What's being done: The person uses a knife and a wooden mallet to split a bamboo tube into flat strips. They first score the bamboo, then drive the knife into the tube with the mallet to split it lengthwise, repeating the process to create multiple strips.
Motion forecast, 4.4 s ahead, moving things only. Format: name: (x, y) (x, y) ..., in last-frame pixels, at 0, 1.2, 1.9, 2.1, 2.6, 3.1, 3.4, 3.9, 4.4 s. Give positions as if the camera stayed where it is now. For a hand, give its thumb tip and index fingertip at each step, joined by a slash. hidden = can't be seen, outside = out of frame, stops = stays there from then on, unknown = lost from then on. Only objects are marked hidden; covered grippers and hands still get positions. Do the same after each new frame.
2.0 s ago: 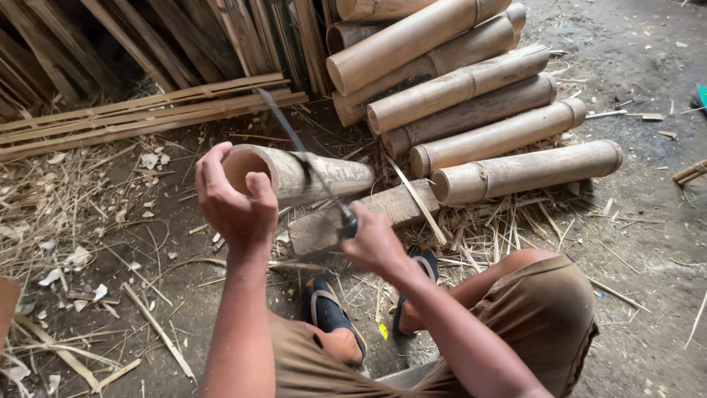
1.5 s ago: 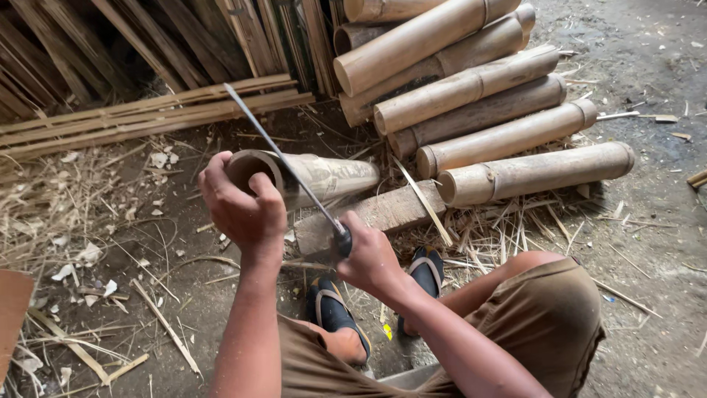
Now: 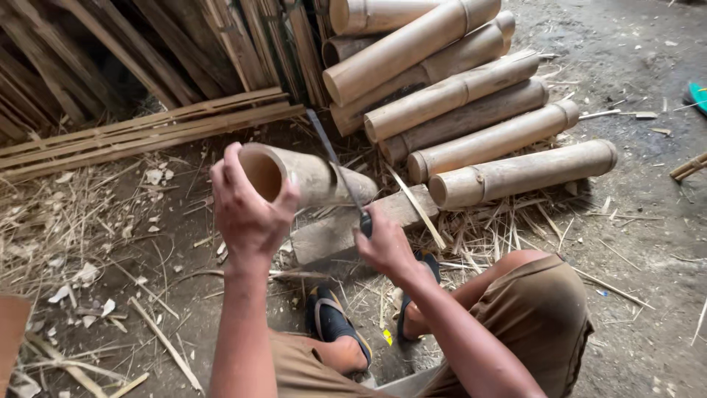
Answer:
long bamboo tube: (312, 180) (302, 183) (302, 193) (300, 194) (295, 189) (302, 190) (292, 183) (308, 172) (303, 167)
long knife with dark handle: (340, 177) (359, 186) (298, 173) (330, 177) (316, 175) (295, 177) (310, 174) (325, 173) (351, 180)
left hand: (290, 175)/(233, 143) (274, 184)/(223, 158) (291, 195)/(232, 175) (289, 196)/(229, 174) (275, 185)/(215, 179) (286, 183)/(219, 178) (267, 170)/(202, 167) (299, 162)/(228, 147) (281, 154)/(237, 114)
right hand: (357, 230)/(362, 217) (377, 230)/(381, 220) (340, 239)/(344, 230) (347, 233)/(351, 217) (341, 230)/(347, 227) (339, 241)/(344, 231) (339, 233)/(344, 227) (355, 234)/(359, 219) (362, 231)/(371, 218)

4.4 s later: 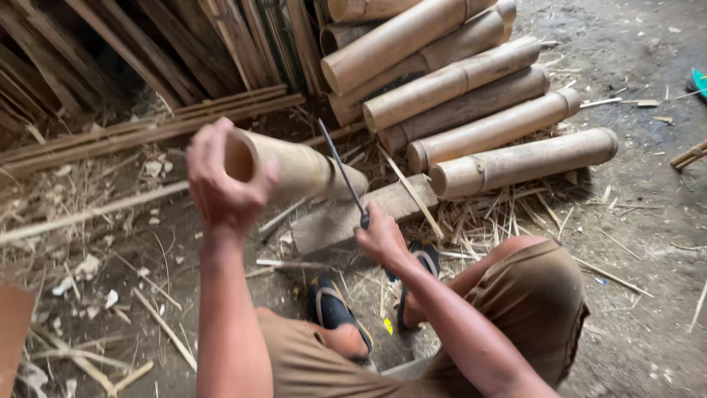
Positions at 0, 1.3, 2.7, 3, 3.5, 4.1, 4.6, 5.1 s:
long bamboo tube: (295, 168) (306, 182) (303, 181) (297, 180) (296, 182) (302, 179) (298, 182) (295, 181)
long knife with dark handle: (346, 179) (324, 163) (340, 178) (345, 183) (341, 184) (319, 174) (346, 188) (326, 167)
left hand: (271, 155)/(227, 118) (296, 185)/(256, 151) (289, 180)/(240, 153) (284, 176)/(231, 160) (275, 175)/(222, 161) (280, 163)/(233, 157) (283, 177)/(239, 130) (279, 182)/(229, 147)
right hand: (359, 229)/(368, 216) (347, 228)/(353, 217) (355, 229)/(359, 220) (354, 231)/(358, 223) (351, 229)/(353, 217) (345, 239)/(350, 228) (356, 230)/(364, 214) (344, 228)/(348, 218)

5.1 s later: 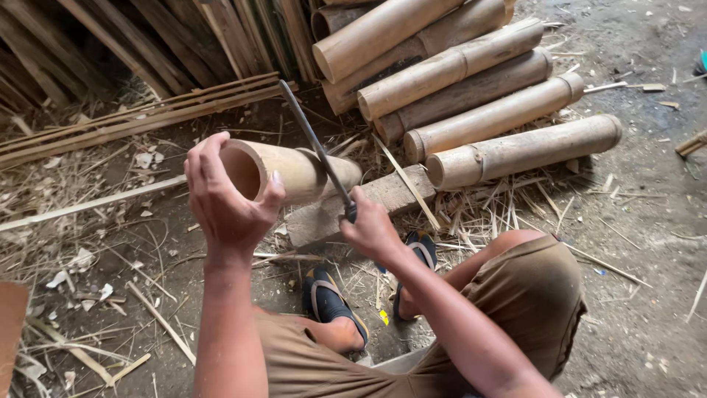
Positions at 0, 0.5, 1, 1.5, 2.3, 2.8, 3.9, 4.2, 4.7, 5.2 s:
long bamboo tube: (292, 172) (298, 181) (298, 176) (298, 180) (292, 175) (284, 174) (313, 180) (305, 182) (301, 181) (298, 180)
long knife with dark handle: (324, 158) (350, 183) (316, 162) (293, 166) (296, 165) (326, 170) (343, 170) (333, 166) (329, 167) (333, 172)
left hand: (275, 173)/(223, 138) (279, 173)/(233, 142) (278, 167)/(228, 143) (279, 162)/(223, 150) (265, 160)/(208, 150) (251, 159)/(198, 151) (312, 191)/(268, 127) (292, 174)/(250, 136) (286, 172)/(243, 134) (281, 164)/(239, 136)
right hand: (343, 221)/(346, 211) (362, 224)/(365, 214) (342, 223)/(346, 210) (338, 235)/(342, 226) (336, 233)/(340, 219) (345, 223)/(350, 209) (353, 219)/(357, 205) (344, 226)/(348, 218) (344, 227)/(347, 212) (355, 233)/(360, 221)

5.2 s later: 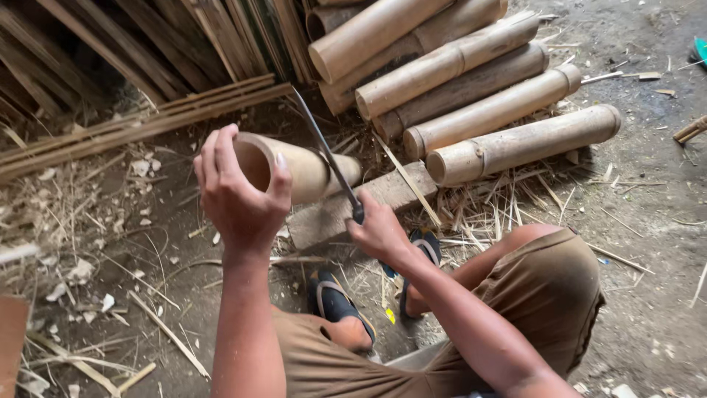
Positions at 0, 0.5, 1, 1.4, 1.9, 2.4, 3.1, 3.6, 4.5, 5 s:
long bamboo tube: (296, 171) (302, 166) (297, 165) (289, 163) (286, 165) (275, 171) (274, 173) (263, 176) (304, 180) (298, 177)
long knife with dark handle: (331, 160) (290, 149) (286, 150) (287, 149) (346, 167) (308, 163) (347, 180) (357, 189) (324, 167) (323, 165)
left hand: (278, 155)/(232, 125) (278, 157)/(231, 128) (267, 149)/(215, 136) (258, 148)/(203, 132) (246, 143)/(196, 125) (224, 147)/(181, 146) (224, 152)/(177, 150) (199, 140)/(129, 162) (281, 185)/(249, 138) (276, 179)/(243, 134)
right hand: (355, 224)/(360, 212) (340, 228)/(345, 218) (336, 225)/(345, 216) (333, 226)/(338, 212) (356, 217)/(360, 201) (336, 227)/(339, 212) (356, 220)/(361, 208) (367, 230)/(370, 217) (342, 226)/(346, 218) (349, 229)/(350, 216)

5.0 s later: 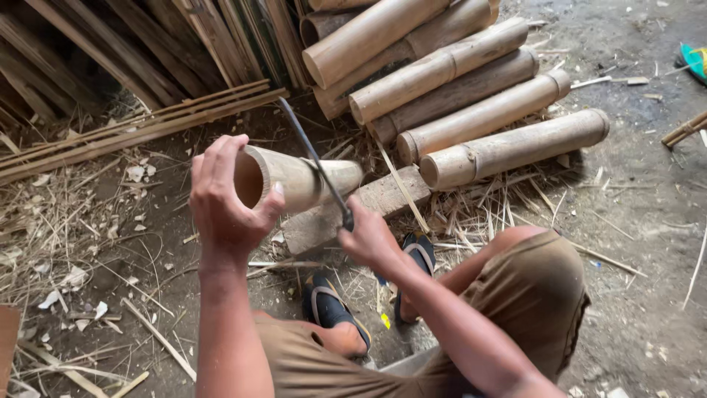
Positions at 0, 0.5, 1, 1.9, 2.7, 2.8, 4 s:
long bamboo tube: (296, 181) (296, 179) (296, 175) (294, 171) (299, 154) (307, 143) (273, 123)
long knife with dark handle: (320, 169) (285, 168) (308, 170) (341, 179) (318, 161) (339, 161) (367, 206)
left hand: (274, 183)/(242, 139) (270, 172)/(228, 140) (271, 167)/(225, 134) (268, 159)/(219, 131) (268, 119)/(220, 106) (280, 108)/(228, 90) (272, 128)/(209, 86)
right hand: (347, 232)/(347, 220) (337, 239)/(341, 225) (338, 231)/(343, 218) (358, 221)/(361, 210) (347, 228)/(348, 217) (352, 224)/(357, 214) (363, 241)/(372, 232)

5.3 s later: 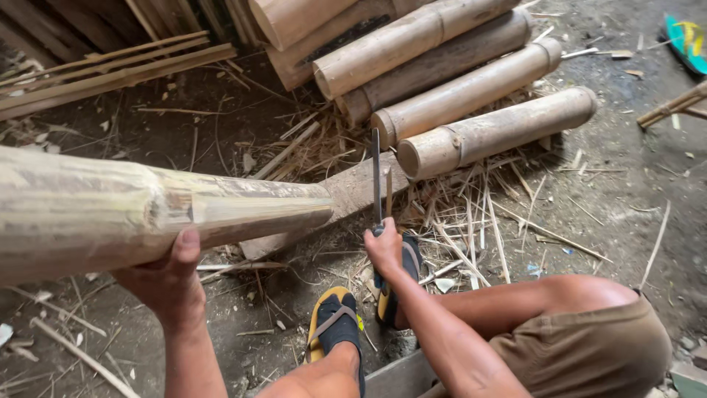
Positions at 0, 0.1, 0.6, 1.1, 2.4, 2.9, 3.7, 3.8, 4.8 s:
long bamboo tube: (160, 210) (149, 190) (170, 189) (155, 188) (167, 159) (169, 156) (171, 161) (168, 152) (170, 163)
long knife with dark handle: (377, 190) (377, 195) (358, 200) (352, 194) (332, 128) (364, 110) (329, 182) (318, 159) (331, 179)
left hand: (188, 236)/(106, 210) (190, 212)/(97, 199) (233, 219)/(211, 205) (218, 211)/(193, 177) (241, 188)/(177, 163) (237, 187)/(177, 161) (233, 187)/(192, 160) (242, 192)/(196, 162) (237, 192)/(178, 175)
right hand: (369, 232)/(381, 227) (366, 236)/(378, 231) (355, 241)/(366, 235) (354, 236)/(362, 223) (336, 208)/(348, 201) (349, 196)/(362, 188) (348, 231)/(354, 221) (343, 216)/(349, 208) (348, 227)/(354, 219)

